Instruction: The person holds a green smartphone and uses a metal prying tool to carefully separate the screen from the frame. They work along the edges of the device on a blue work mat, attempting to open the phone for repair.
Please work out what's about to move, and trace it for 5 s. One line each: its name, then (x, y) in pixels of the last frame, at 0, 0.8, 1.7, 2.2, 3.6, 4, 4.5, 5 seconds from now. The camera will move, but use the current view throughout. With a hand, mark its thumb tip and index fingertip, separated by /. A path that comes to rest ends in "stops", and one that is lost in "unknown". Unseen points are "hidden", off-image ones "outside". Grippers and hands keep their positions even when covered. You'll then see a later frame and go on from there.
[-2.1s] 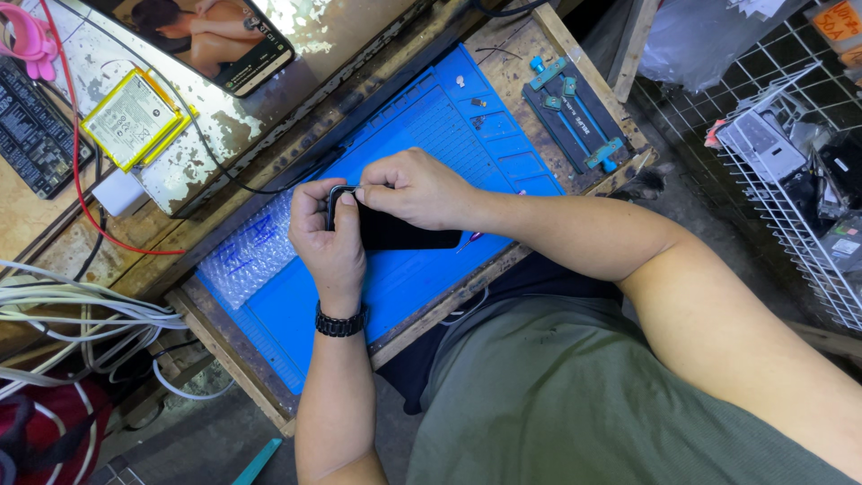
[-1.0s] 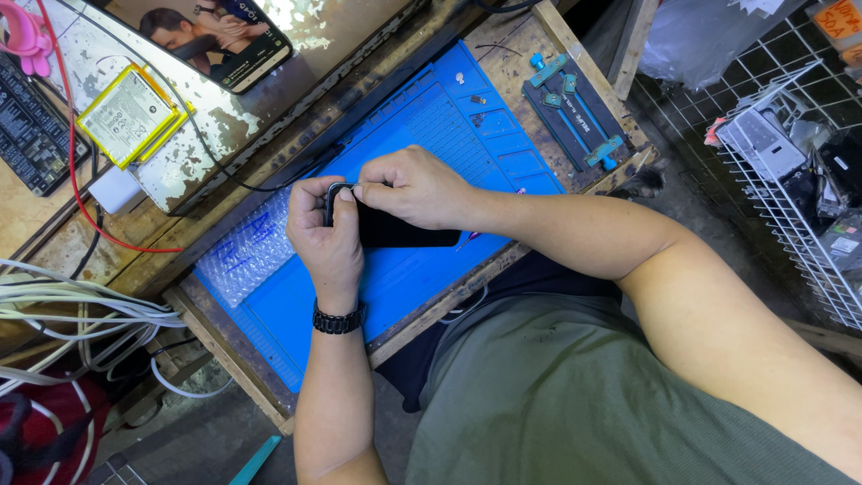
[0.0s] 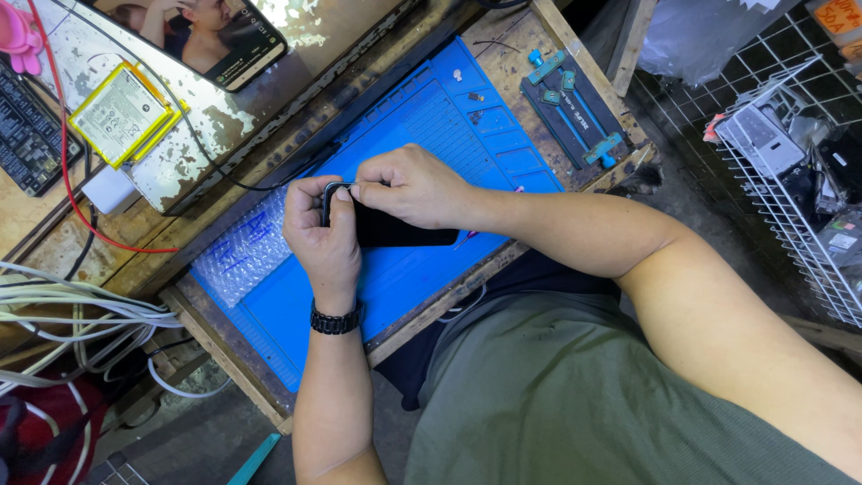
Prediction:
left hand: (341, 189)/(337, 185) (343, 188)/(338, 184) (342, 187)/(337, 184) (343, 187)/(338, 183) (343, 185)/(337, 183) (338, 187)/(336, 182) (345, 189)/(336, 185) (310, 193)/(339, 184)
right hand: (355, 190)/(365, 196) (355, 192)/(369, 197) (356, 190)/(367, 196) (356, 190)/(367, 197) (356, 190)/(368, 196) (358, 190)/(368, 197) (358, 191)/(368, 199) (357, 191)/(354, 180)

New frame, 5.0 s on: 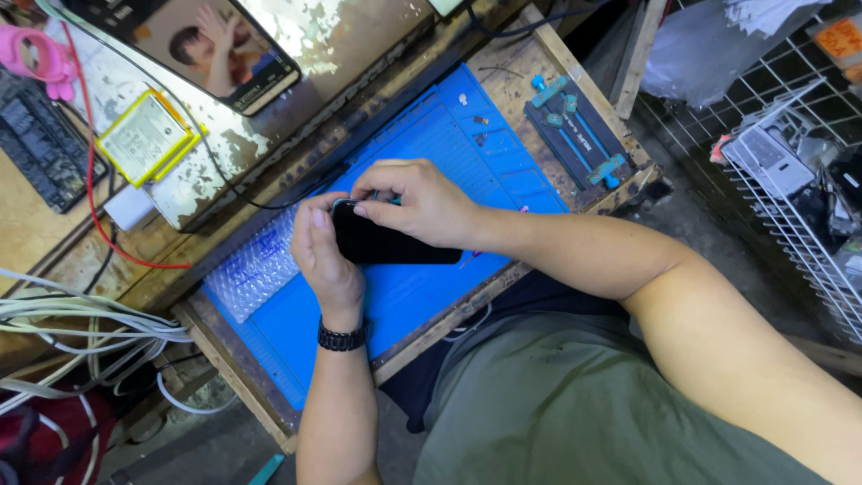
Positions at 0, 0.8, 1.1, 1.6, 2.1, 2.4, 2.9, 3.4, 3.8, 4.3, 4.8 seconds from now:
smartphone with black screen: (397, 236) (390, 232) (395, 230) (407, 232) (407, 232) (412, 231) (408, 225) (409, 221) (402, 232) (351, 200) (380, 227)
left hand: (315, 211)/(343, 202) (343, 208)/(336, 192) (359, 215)/(342, 185) (371, 214)/(353, 182) (372, 212)/(355, 179) (376, 213)/(361, 180) (372, 211)/(356, 179) (375, 214)/(359, 178) (363, 219)/(350, 198) (291, 200)/(277, 186) (338, 240)/(322, 225)
right hand: (361, 209)/(358, 198) (350, 195)/(349, 191) (350, 206)/(349, 193) (357, 197)/(363, 189) (361, 201)/(359, 187) (361, 193)/(370, 187) (365, 184)/(359, 181) (364, 175)/(366, 181) (358, 188)/(361, 196) (405, 107)/(380, 98) (389, 92)/(390, 102)

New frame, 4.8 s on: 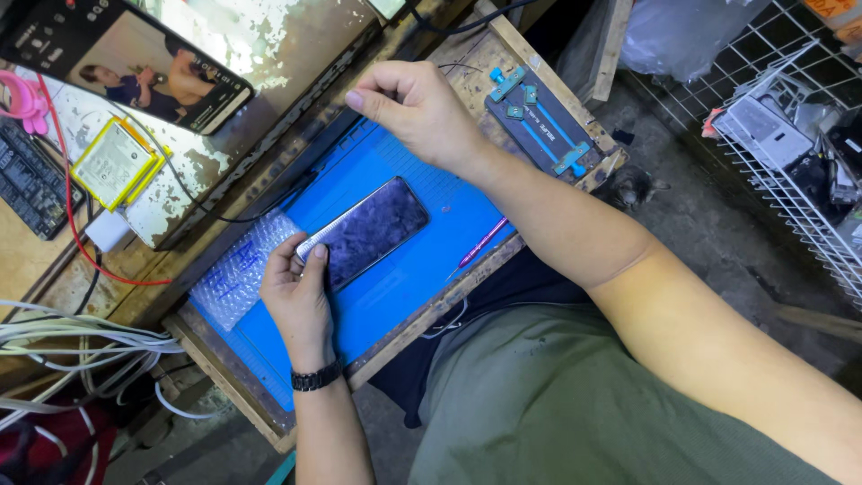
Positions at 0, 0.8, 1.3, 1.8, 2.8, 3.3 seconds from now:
left hand: (321, 249)/(305, 235) (373, 273)/(324, 231) (373, 271)/(325, 230) (373, 270)/(325, 232) (374, 270)/(330, 239) (373, 271)/(331, 242)
right hand: (352, 100)/(356, 110) (425, 231)/(412, 222) (432, 224)/(421, 219) stops

